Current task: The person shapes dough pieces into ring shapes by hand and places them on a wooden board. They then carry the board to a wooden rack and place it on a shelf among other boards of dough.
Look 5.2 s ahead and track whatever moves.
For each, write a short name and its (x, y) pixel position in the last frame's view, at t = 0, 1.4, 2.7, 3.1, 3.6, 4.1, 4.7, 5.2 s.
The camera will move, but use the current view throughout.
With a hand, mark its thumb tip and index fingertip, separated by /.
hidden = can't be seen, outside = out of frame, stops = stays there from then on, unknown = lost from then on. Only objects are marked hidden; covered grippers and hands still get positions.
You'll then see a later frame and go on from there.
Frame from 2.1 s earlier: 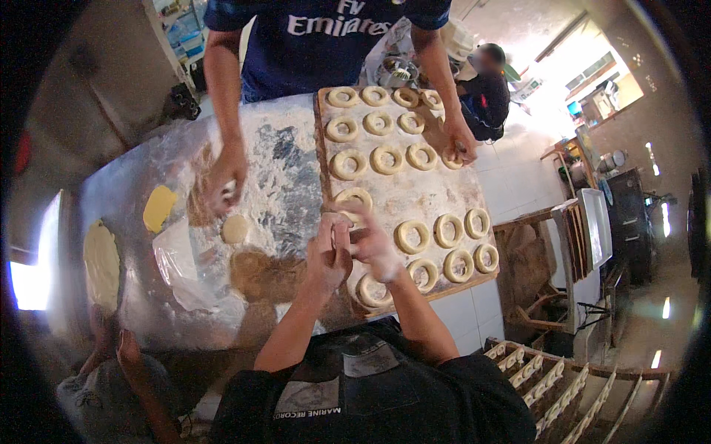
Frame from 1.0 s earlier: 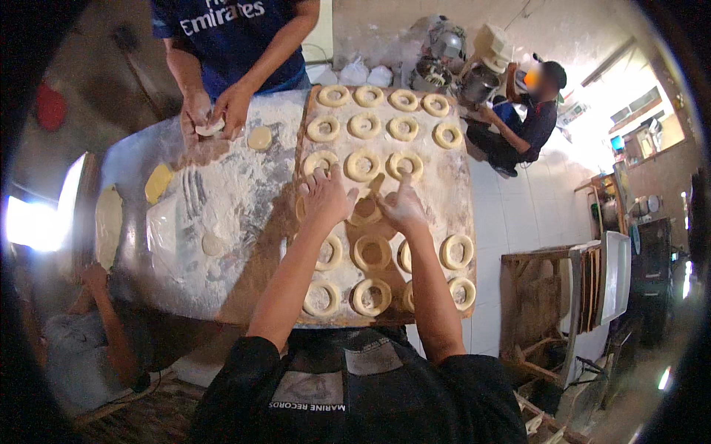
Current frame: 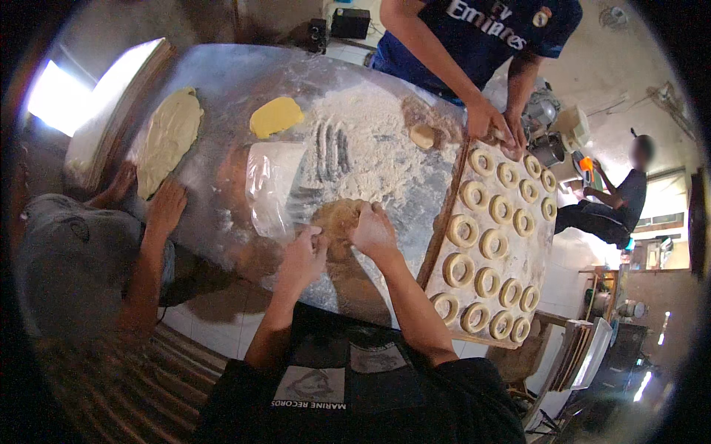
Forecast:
wooden board of dough rings: (498, 235) (498, 235) (498, 235) (498, 235) (498, 235) (494, 235) (495, 234) (480, 216)
pale dough ring: (494, 243) (494, 243) (494, 243) (494, 243) (494, 243) (494, 243) (493, 241) (471, 240)
pale dough piece: (345, 222) (360, 203) (554, 278) (543, 266) (543, 266) (543, 266) (542, 265) (539, 238)
left hand: (323, 240)/(317, 234) (340, 197)/(350, 195) (564, 261)/(558, 253) (541, 245)/(533, 222) (527, 281)/(523, 259) (413, 289)/(396, 282) (416, 267)/(399, 268) (398, 325)/(404, 309)
right hand: (350, 225)/(362, 209) (361, 204)/(369, 175) (575, 269)/(566, 257) (543, 258)/(557, 255) (537, 282)/(548, 274) (531, 319)/(521, 320) (547, 314)/(519, 312) (547, 296)/(533, 287)

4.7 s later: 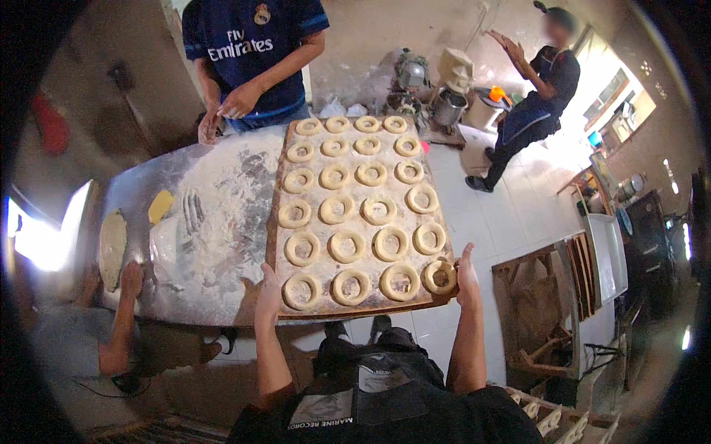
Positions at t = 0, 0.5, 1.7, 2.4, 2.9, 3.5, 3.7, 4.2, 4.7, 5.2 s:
wooden board of dough rings: (358, 203) (319, 195) (85, 360) hidden hidden hidden hidden hidden hidden hidden
pale dough ring: (337, 209) (312, 221) hidden hidden hidden hidden hidden hidden hidden hidden
pale dough piece: (422, 200) (394, 177) hidden hidden hidden hidden hidden hidden hidden hidden
pale dough piece: hidden hidden hidden hidden hidden hidden hidden (318, 281) (307, 298) (264, 280)
pale dough piece: hidden hidden hidden hidden hidden hidden hidden hidden (378, 285) (260, 237)
left hand: (265, 265)/(275, 275) (280, 322)/(294, 310) outside unknown
right hand: (474, 246)/(445, 263) (465, 227)/(448, 229) (60, 183)/(85, 233) unknown

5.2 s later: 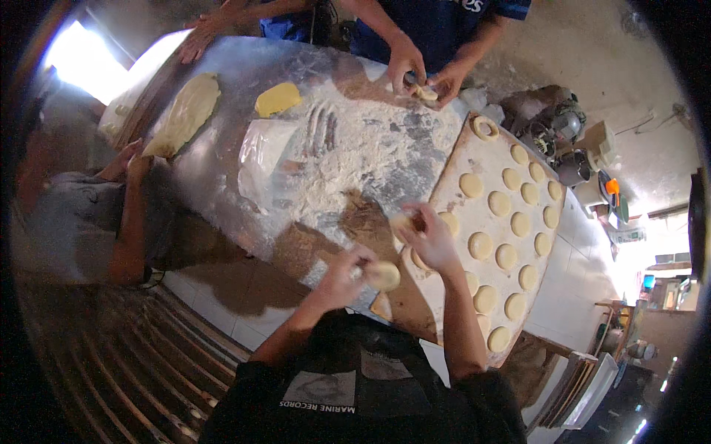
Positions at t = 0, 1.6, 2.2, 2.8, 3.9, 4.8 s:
pale dough piece: (382, 274) (310, 192) (310, 192) (310, 192) (310, 192) (297, 192)
pale dough piece: (402, 225) (338, 201) (435, 302) (469, 328) (402, 297) (402, 297)
left hand: (375, 273)/(374, 261) (328, 187)/(341, 177) (435, 277)/(434, 275) (457, 298)/(454, 293) (298, 214)/(290, 201) (295, 192)/(288, 177)
right hand: (400, 230)/(405, 209) (356, 203)/(367, 193) (445, 286)/(455, 266) (493, 315)/(487, 287) (341, 218)/(358, 206) (298, 199)/(310, 177)

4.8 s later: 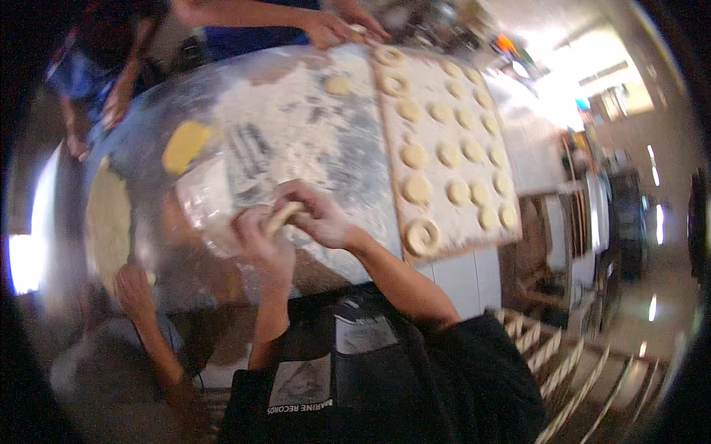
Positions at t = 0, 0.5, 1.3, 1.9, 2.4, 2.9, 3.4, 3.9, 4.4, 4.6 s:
pale dough piece: (282, 216) (313, 238) (493, 236) (505, 229) (467, 228) stops
pale dough piece: (488, 219) (488, 219) (488, 219) (488, 219) (488, 219) (485, 215) (339, 183) (292, 185) (286, 182) (279, 194)
pale dough piece: (458, 192) (458, 192) (458, 192) (458, 192) (458, 192) (452, 191) (305, 194) (272, 187) (275, 196) (276, 200)
left hand: (277, 219)/(263, 209) (280, 223)/(284, 213) (471, 213)/(462, 212) (492, 211)/(483, 209) (448, 220)/(435, 198) (457, 191)/(447, 177) (324, 198)/(313, 188) (279, 192)/(270, 185) (289, 196)/(277, 181) (274, 199)/(261, 176)
right hand: (285, 222)/(280, 194) (318, 219)/(321, 181) (499, 225)/(492, 199) (509, 213)/(502, 195) (468, 222)/(478, 198) (477, 217)/(483, 210) (348, 177)/(346, 158) (297, 181)/(300, 165) (294, 162)/(290, 134) (290, 198)/(274, 164)

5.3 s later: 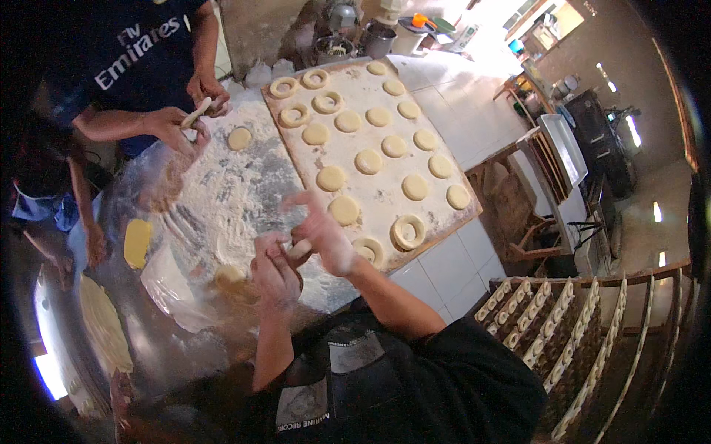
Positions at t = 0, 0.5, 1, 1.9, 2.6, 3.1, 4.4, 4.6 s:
pale dough piece: (300, 250) (430, 212) (459, 210) (436, 207) (434, 215) stops
pale dough piece: (416, 186) (416, 186) (416, 186) (416, 186) (343, 197) (239, 270) (231, 277) (230, 278)
pale dough piece: (458, 196) (458, 196) (458, 196) (458, 196) (401, 177) (233, 208) (226, 259) (264, 248)
left hand: (274, 243)/(278, 239) (412, 203)/(407, 197) (450, 200)/(441, 193) (424, 219)/(409, 187) (348, 197)/(335, 190) (215, 243)/(205, 235) (224, 251)/(219, 237) (260, 236)/(259, 228)
right hand: (285, 237)/(278, 210) (437, 201)/(419, 182) (457, 196)/(445, 184) (438, 208)/(449, 189) (393, 182)/(393, 166) (241, 191)/(237, 174) (243, 238)/(238, 218) (261, 237)/(255, 215)

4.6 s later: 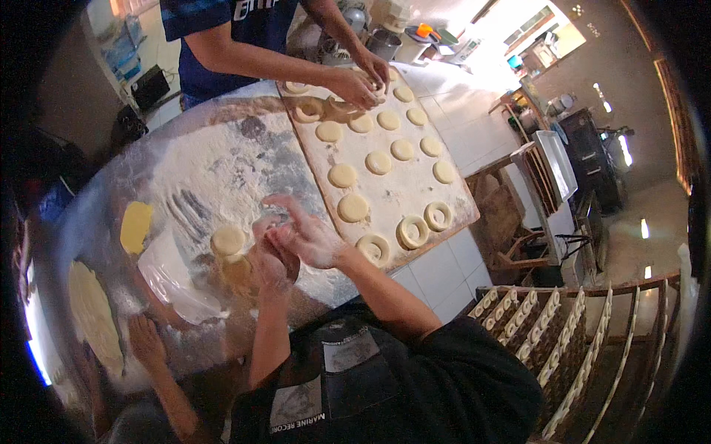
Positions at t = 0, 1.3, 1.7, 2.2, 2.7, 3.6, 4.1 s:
pale dough piece: (228, 241) (228, 241) (228, 241) (228, 241) (227, 236) (225, 268) (299, 216)
pale dough piece: (282, 236) (402, 184) (385, 195) stops
left hand: (277, 225)/(274, 217) (388, 162)/(371, 160) (374, 196)/(351, 176) (254, 261)/(236, 259) (229, 257)/(222, 248) (215, 272)/(198, 259) (280, 218)/(288, 213)
right hand: (281, 225)/(273, 203) (400, 157)/(394, 150) (388, 197)/(392, 161) (270, 232)/(268, 220) (233, 240)/(224, 220) (230, 245)/(221, 230) (305, 217)/(294, 189)

